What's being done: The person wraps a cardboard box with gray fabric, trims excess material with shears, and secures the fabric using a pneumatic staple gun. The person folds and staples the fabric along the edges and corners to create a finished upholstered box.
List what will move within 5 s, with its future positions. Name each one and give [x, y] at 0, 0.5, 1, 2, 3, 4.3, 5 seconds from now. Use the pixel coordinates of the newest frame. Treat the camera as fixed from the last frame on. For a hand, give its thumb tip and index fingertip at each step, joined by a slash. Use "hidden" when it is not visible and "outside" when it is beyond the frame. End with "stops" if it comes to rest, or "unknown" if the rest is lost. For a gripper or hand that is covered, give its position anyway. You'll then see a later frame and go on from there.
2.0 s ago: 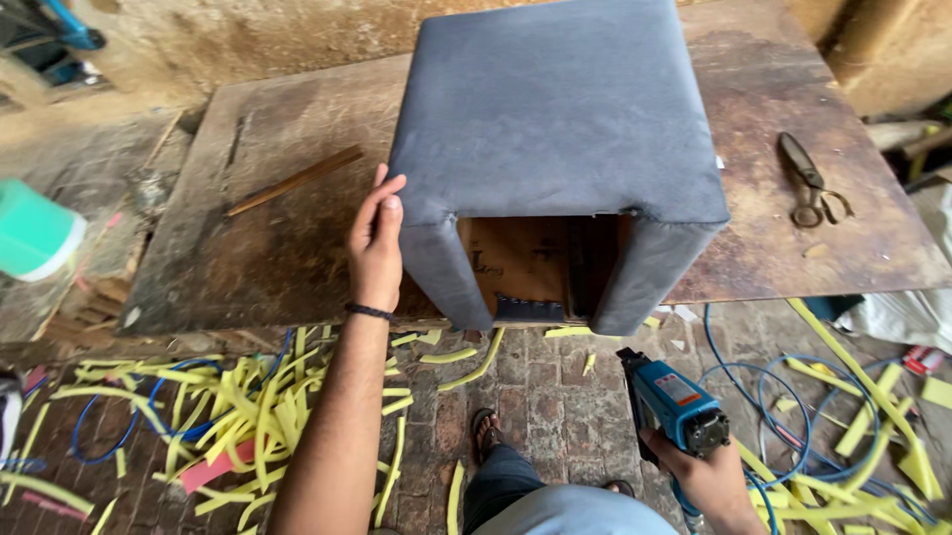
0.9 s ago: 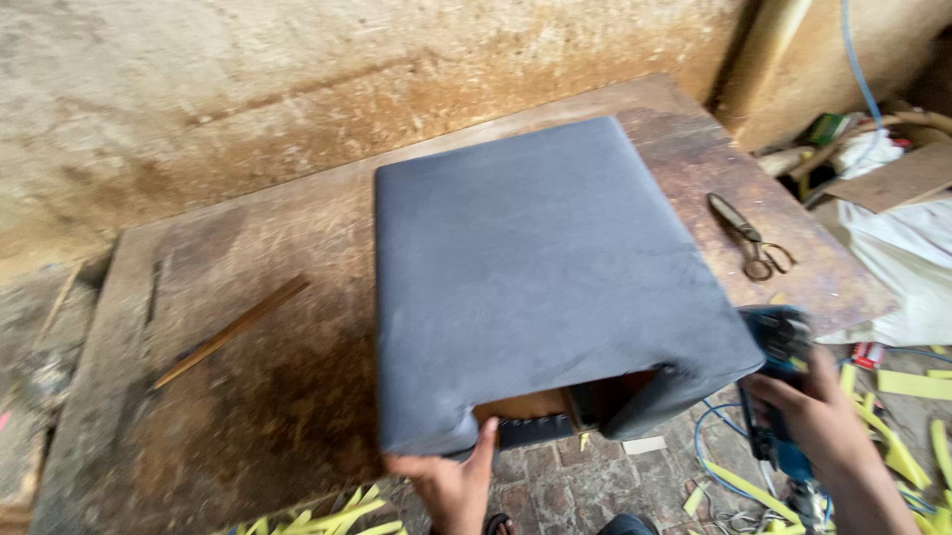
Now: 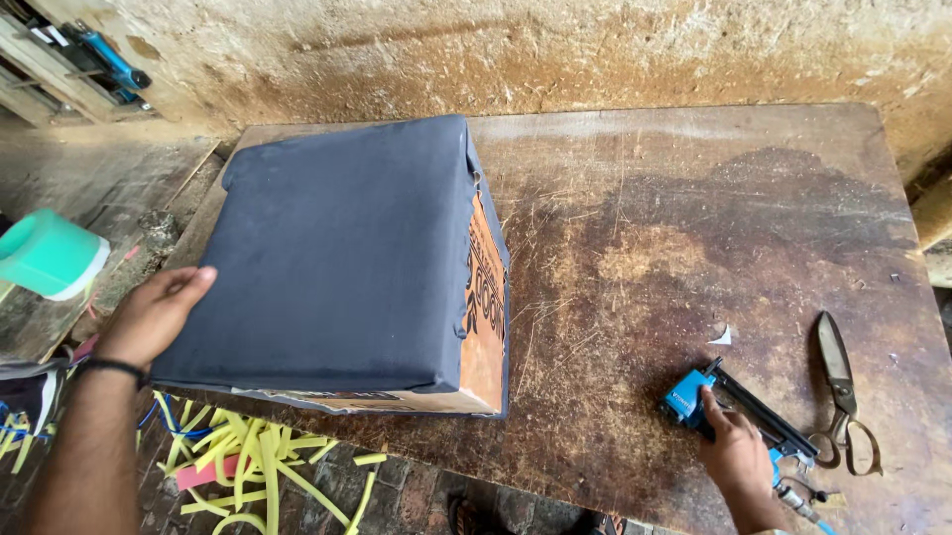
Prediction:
gray fabric-covered box: [345, 267] [365, 287] [285, 445] [380, 298] [367, 309] [389, 280] [372, 291]
blue pneumatic staple gun: [724, 416] [735, 421] [700, 413] [718, 439] [393, 518] [655, 438] [655, 438]
left hand: [208, 275]/[198, 277] [226, 200]/[209, 236] [30, 490]/[48, 463] [354, 376]/[329, 326] [383, 323]/[355, 267] [308, 235]/[281, 203] [286, 369]/[264, 411]
right hand: [701, 446]/[705, 387] [671, 421]/[685, 396] [502, 246]/[487, 266] [682, 457]/[736, 414] [420, 519]/[428, 475] [473, 430]/[472, 392] [513, 330]/[539, 246]

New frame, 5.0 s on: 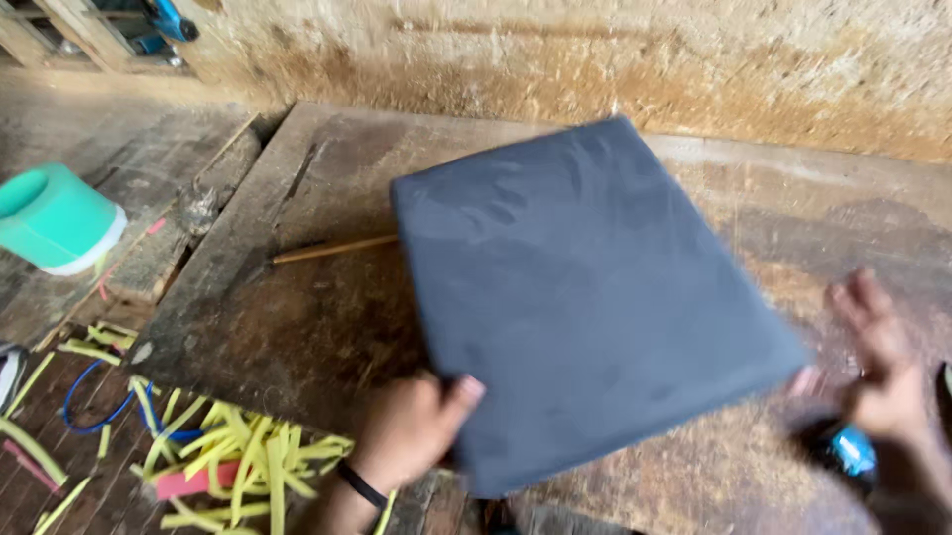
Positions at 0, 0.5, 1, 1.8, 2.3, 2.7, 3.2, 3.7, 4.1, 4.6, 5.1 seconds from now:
gray fabric-covered box: [580, 297] [623, 278] [628, 288] [628, 257] [631, 262] [639, 255] [626, 245] [613, 233] [622, 218] [617, 234] [608, 235]
small curled gray fabric scrap: hidden hidden hidden hidden hidden hidden hidden [512, 280] [512, 280] [532, 288] [547, 294]
left hand: [475, 376]/[444, 422] [567, 458]/[579, 448] [474, 252]/[454, 205] [560, 272]/[547, 209] [574, 271]/[562, 210] [532, 280]/[529, 234] [431, 302]/[452, 286] [475, 200]/[445, 165] [477, 187]/[457, 144] [538, 295]/[538, 285] [568, 264]/[575, 268]
right hand: [776, 361]/[833, 273] [490, 360]/[530, 282] [732, 422]/[786, 392] [818, 345]/[833, 313] [818, 358]/[835, 324] [834, 407]/[817, 337] [765, 347]/[763, 361] [784, 262]/[814, 252] [775, 259]/[802, 234] [772, 287]/[802, 265] [765, 295]/[804, 267]

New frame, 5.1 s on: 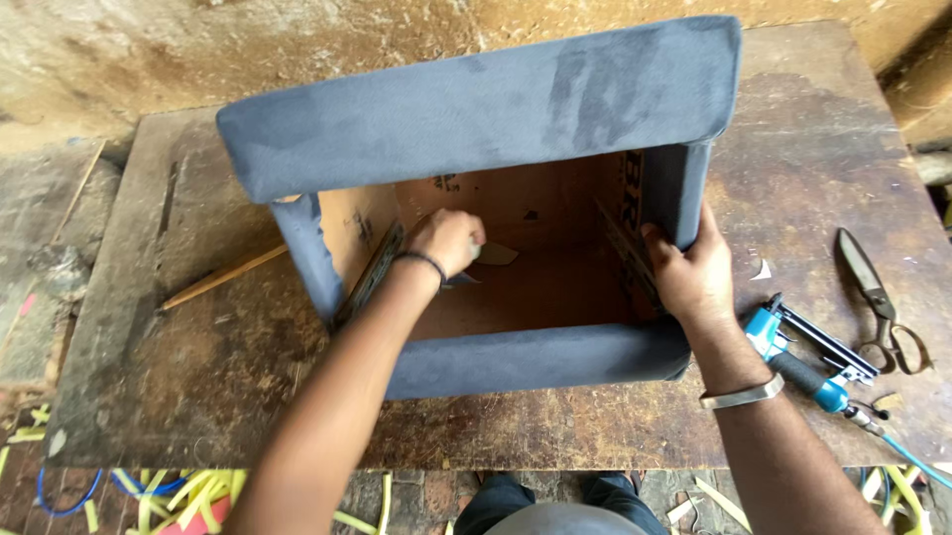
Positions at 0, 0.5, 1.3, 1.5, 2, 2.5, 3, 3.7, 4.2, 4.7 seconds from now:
gray fabric-covered box: [491, 208] [494, 212] [476, 203] [470, 201] [504, 194] [498, 198] [486, 146] [481, 121] [523, 197] [461, 373]
small curled gray fabric scrap: [460, 276] [356, 492] hidden hidden hidden hidden hidden hidden hidden hidden
long gray fabric scrap with pale backing: [494, 254] [494, 254] [482, 248] [491, 256] [495, 441] [437, 524] hidden hidden hidden hidden
small rectangular gray fabric scrap: hidden hidden hidden hidden hidden hidden [591, 299] [623, 395] hidden hidden
left hand: [469, 243]/[477, 243] [446, 439]/[453, 431] [449, 254]/[451, 252] [468, 257]/[467, 258] [422, 411]/[440, 408] [473, 323]/[469, 294] [462, 192]/[445, 226] [465, 201]/[447, 235] [525, 351]/[481, 320] [394, 532]/[397, 516]
right hand: [650, 231]/[678, 193] [648, 230]/[678, 190] [641, 229]/[674, 187] [643, 222]/[673, 185] [646, 212]/[667, 178] [649, 185]/[668, 145] [636, 282]/[631, 281] [622, 403]/[622, 396] unknown

